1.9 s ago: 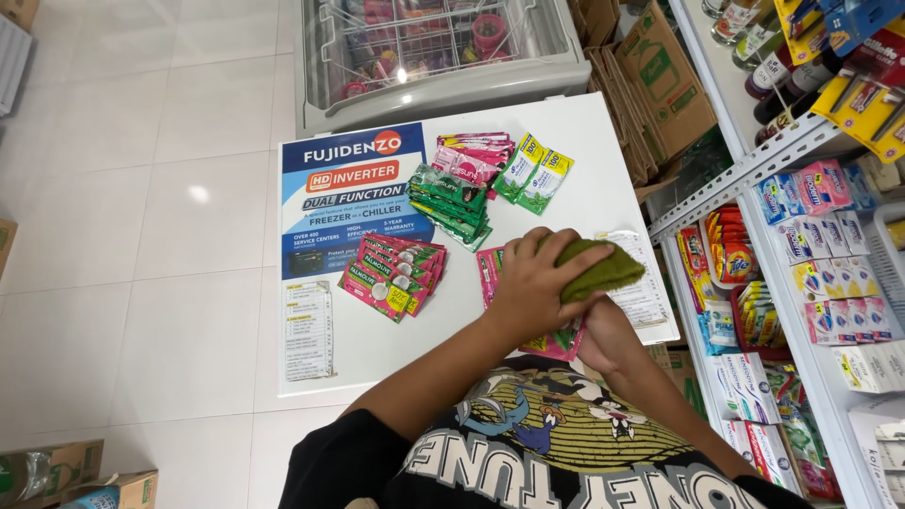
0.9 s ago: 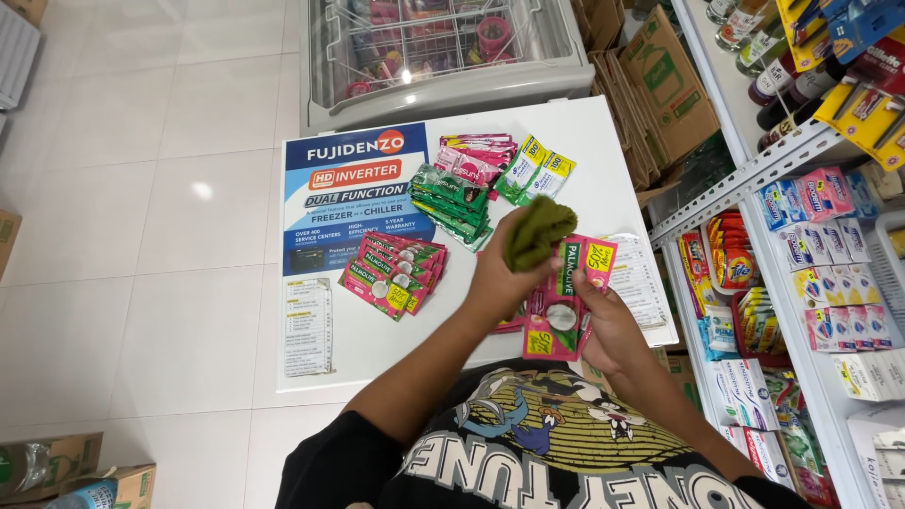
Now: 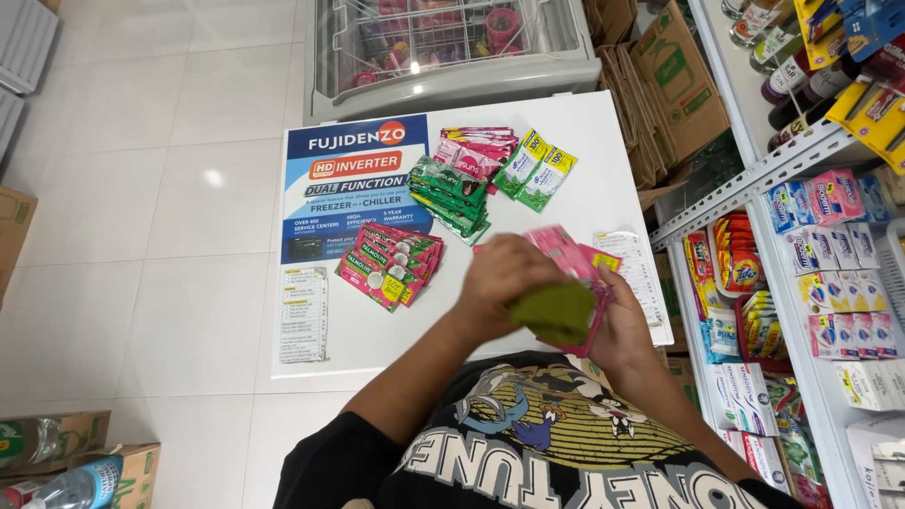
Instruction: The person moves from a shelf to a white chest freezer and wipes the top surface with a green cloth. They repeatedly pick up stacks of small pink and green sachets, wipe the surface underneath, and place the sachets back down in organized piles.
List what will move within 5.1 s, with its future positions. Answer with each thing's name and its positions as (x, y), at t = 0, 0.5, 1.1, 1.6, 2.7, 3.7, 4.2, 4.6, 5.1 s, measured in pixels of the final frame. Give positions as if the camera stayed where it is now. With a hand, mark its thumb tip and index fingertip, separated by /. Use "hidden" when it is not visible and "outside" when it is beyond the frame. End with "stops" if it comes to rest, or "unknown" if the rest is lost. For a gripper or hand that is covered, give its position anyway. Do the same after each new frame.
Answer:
olive green cloth: (554, 310) (571, 271) (589, 240) (518, 252) (479, 294) (534, 302) (502, 244) (474, 249) (490, 297)
small bunch of pink Palmolive sachets: (580, 276) (594, 270) (586, 275) (571, 289) (575, 308) (529, 322) (501, 330) (528, 303) (503, 313)
left hand: (564, 305)/(568, 280) (591, 325)/(569, 232) (613, 275)/(604, 221) (547, 292)/(528, 233) (489, 320)/(483, 281) (552, 352)/(547, 273) (514, 267)/(509, 224) (476, 273)/(476, 228) (507, 333)/(504, 268)
right hand: (594, 267)/(562, 267) (587, 275)/(575, 267) (586, 273)/(573, 261) (571, 301)/(555, 283) (592, 272)/(551, 276) (546, 269)/(517, 264) (516, 281)/(495, 271) (555, 291)/(552, 272) (484, 293)/(483, 277)

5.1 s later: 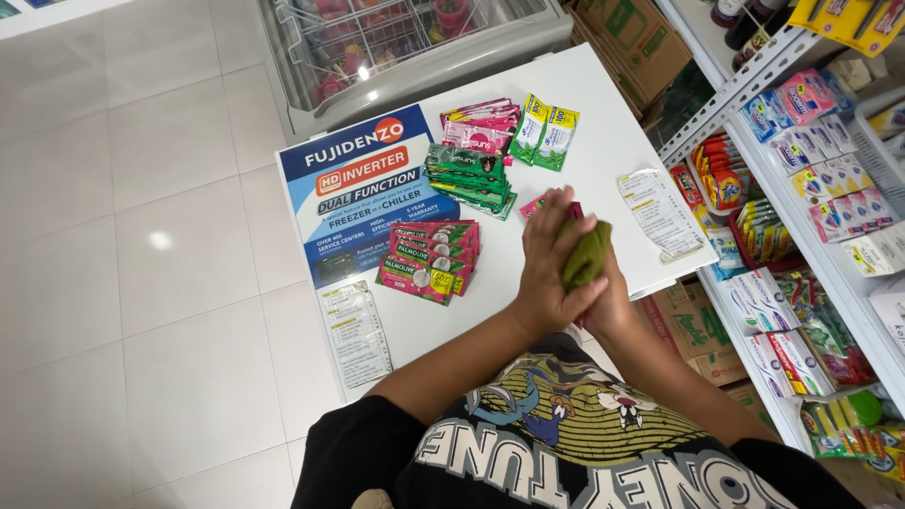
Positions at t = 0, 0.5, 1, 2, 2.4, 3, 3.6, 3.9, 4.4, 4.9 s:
olive green cloth: (585, 252) (528, 179) (473, 256) (487, 291) (513, 271) (521, 270) (408, 305) (398, 327) (364, 343) (357, 344)
small bunch of pink Palmolive sachets: (575, 272) (552, 287) (540, 286) (531, 242) (551, 230) (565, 237) stops
thin stack of pink Palmolive sachets: (537, 212) (537, 212) (537, 212) (552, 223) (561, 224) (569, 238) stops
left hand: (609, 282)/(597, 218) (542, 186)/(535, 163) (477, 248)/(467, 238) (511, 260)/(481, 258) (549, 246)/(515, 230) (535, 241)/(511, 240) (386, 280)/(380, 276) (364, 328)/(365, 317) (345, 344)/(331, 346) (327, 343)/(312, 341)
right hand: (563, 254)/(548, 242) (538, 277)/(545, 245) (562, 289)/(524, 273) (555, 233)/(532, 204) (572, 236)/(548, 217) (579, 217)/(577, 190) (427, 339)/(418, 291) (413, 306)/(407, 300) (402, 330)/(381, 324) (399, 375)/(370, 350)

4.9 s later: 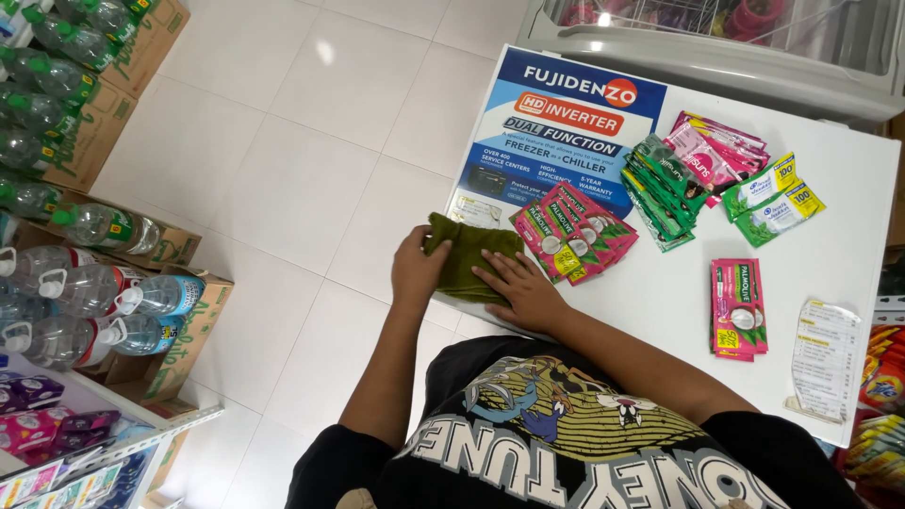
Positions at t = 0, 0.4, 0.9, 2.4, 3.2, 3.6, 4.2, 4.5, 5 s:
olive green cloth: (474, 260) (496, 258) (493, 267) (491, 258) (502, 261) (515, 240) (728, 257) (803, 233) (875, 289)
bunch of pink Palmolive sachets: (587, 230) (587, 230) (578, 224) (569, 284) (582, 272) (586, 268) (683, 329) (756, 318) (790, 351)
left hand: (452, 243)/(438, 232) (500, 252)/(488, 236) (520, 252)/(523, 238) (577, 278)/(582, 229) (526, 285)/(510, 223) (515, 237)/(516, 205) (722, 288)/(741, 255) (771, 250)/(765, 197) (855, 314)/(837, 248)
right hand: (484, 308)/(474, 270) (516, 287)/(503, 272) (542, 259)/(571, 213) (566, 274)/(559, 269) (591, 241)/(562, 252) (603, 242)/(565, 245) (682, 268)/(654, 265) (752, 284)/(715, 286) (778, 292)/(742, 286)

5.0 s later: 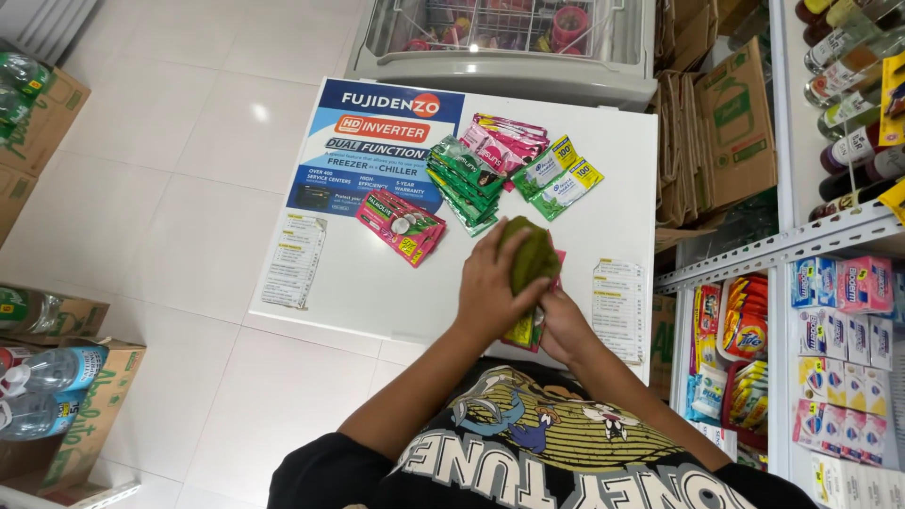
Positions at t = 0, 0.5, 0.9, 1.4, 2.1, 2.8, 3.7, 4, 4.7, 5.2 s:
olive green cloth: (530, 254) (508, 259) (505, 246) (553, 317) (497, 253) (395, 302) (395, 302) (399, 295) (518, 281) (530, 216)
bunch of pink Palmolive sachets: (525, 322) (544, 296) (580, 297) (585, 285) (538, 302) (521, 311) (551, 310) (548, 309) (553, 292) (546, 287)
left hand: (550, 280)/(528, 228) (539, 277)/(520, 246) (526, 266)/(505, 239) (538, 331)/(560, 305) (511, 265)/(496, 235) (495, 303)/(489, 287) (493, 323)/(486, 307) (447, 291)/(423, 265) (541, 327)/(522, 252) (551, 223)/(541, 197)
right hand: (531, 274)/(510, 274) (543, 277)/(535, 274) (592, 274)/(568, 272) (586, 288)/(568, 289) (530, 300)/(525, 299) (512, 303)/(513, 297) (574, 283)/(540, 284) (567, 280)/(537, 280) (555, 278)/(533, 276) (560, 271)/(535, 263)

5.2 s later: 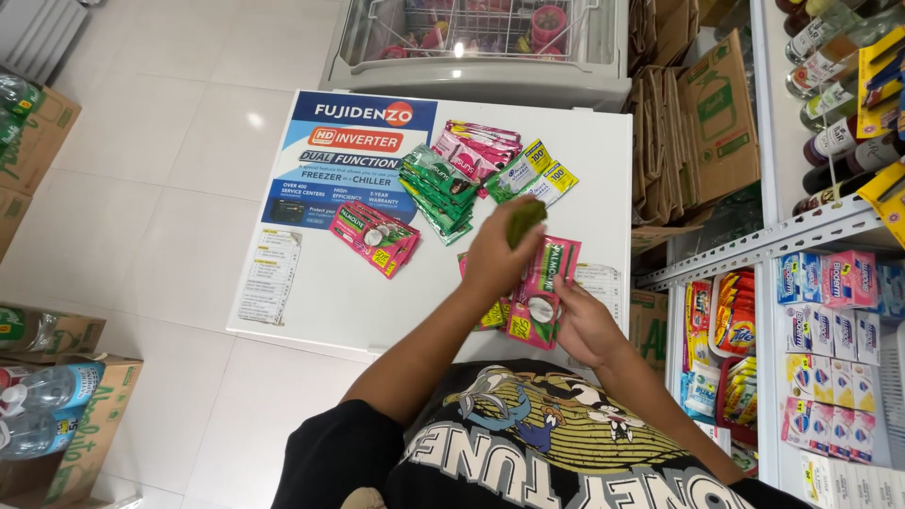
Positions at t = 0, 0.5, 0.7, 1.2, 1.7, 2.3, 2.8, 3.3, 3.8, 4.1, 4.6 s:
olive green cloth: (525, 221) (574, 311) (550, 277) (493, 247) (555, 329) (576, 290) (510, 250) (471, 281) (443, 288) (485, 318) (483, 307)
bunch of pink Palmolive sachets: (543, 291) (556, 258) (569, 273) (560, 286) (581, 280) (585, 260) (566, 302) (565, 288) (580, 297) (570, 305) (639, 343)
left hand: (546, 228)/(535, 202) (579, 371)/(610, 319) (570, 307)/(560, 251) (544, 263)/(518, 234) (573, 339)/(584, 314) (604, 338)/(605, 272) (540, 275)/(536, 244) (504, 301)/(494, 269) (464, 285)/(458, 274) (488, 339)/(485, 309) (494, 324)/(481, 298)
right hand: (556, 276)/(531, 268) (564, 278)/(550, 271) (556, 295)/(552, 289) (565, 273)/(555, 264) (567, 281)/(553, 281) (553, 286)/(545, 279) (545, 300)/(532, 292) (544, 297)/(539, 281) (579, 280)/(560, 271) (576, 280)/(547, 278) (645, 316)/(610, 311)

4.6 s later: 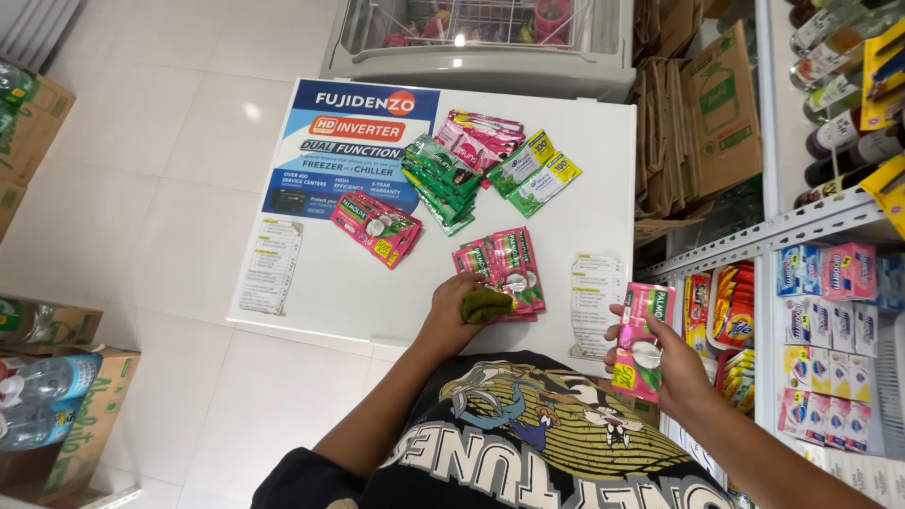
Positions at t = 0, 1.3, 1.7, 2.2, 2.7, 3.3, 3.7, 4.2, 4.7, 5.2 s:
olive green cloth: (484, 303) (542, 250) (546, 257) (604, 265) (596, 309) (419, 278) (363, 273) (366, 302) stops
bunch of pink Palmolive sachets: (642, 341) (567, 287) (549, 306) (602, 281) (636, 257) (518, 268) (529, 274) (551, 281) stops
stack of pink Palmolive sachets: (376, 228) (376, 228) (376, 228) (376, 228) (376, 228) (376, 228) (376, 228) (376, 228) (353, 225) (360, 228)
left hand: (495, 320)/(482, 294) (573, 281)/(552, 215) (574, 273)/(562, 217) (626, 296)/(626, 230) (595, 339)/(625, 329) (428, 271)/(415, 275) (366, 280)/(360, 257) (383, 271)/(383, 262) (389, 250)/(368, 200) (379, 255)/(380, 230)
right hand: (648, 313)/(613, 308) (601, 262)/(553, 265) (566, 283)/(524, 273) (610, 250)/(598, 242) (647, 233)/(626, 234) (505, 268)/(511, 243) (494, 283)/(501, 250) (480, 270)/(482, 249) (415, 269)/(420, 228) (417, 276)/(416, 258)

